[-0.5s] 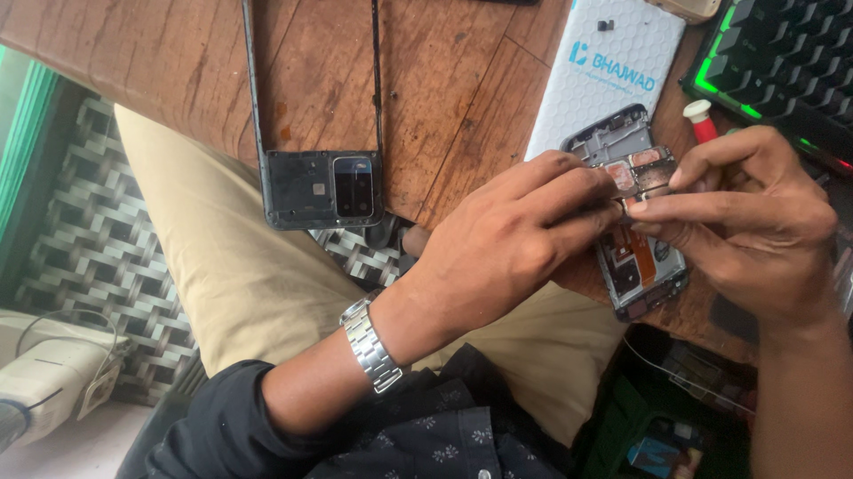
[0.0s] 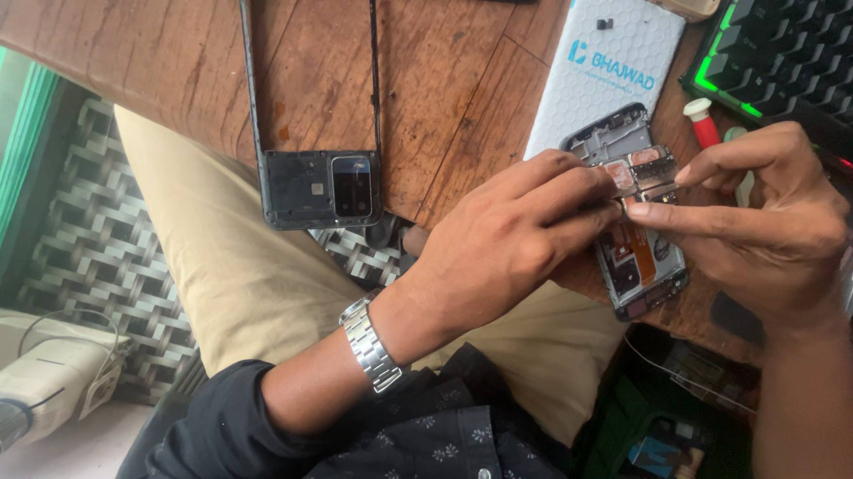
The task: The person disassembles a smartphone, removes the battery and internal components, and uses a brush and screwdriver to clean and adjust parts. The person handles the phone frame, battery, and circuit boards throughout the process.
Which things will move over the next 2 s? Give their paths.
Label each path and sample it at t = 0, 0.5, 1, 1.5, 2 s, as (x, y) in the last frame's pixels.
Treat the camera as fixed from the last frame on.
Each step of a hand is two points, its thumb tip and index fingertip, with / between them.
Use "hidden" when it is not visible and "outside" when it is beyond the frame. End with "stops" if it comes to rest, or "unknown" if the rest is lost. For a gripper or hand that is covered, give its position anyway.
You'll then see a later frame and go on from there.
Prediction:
right hand: (641, 217)/(644, 212) (643, 225)/(658, 200) (646, 227)/(657, 221) (644, 228)/(645, 221) (652, 222)/(665, 217)

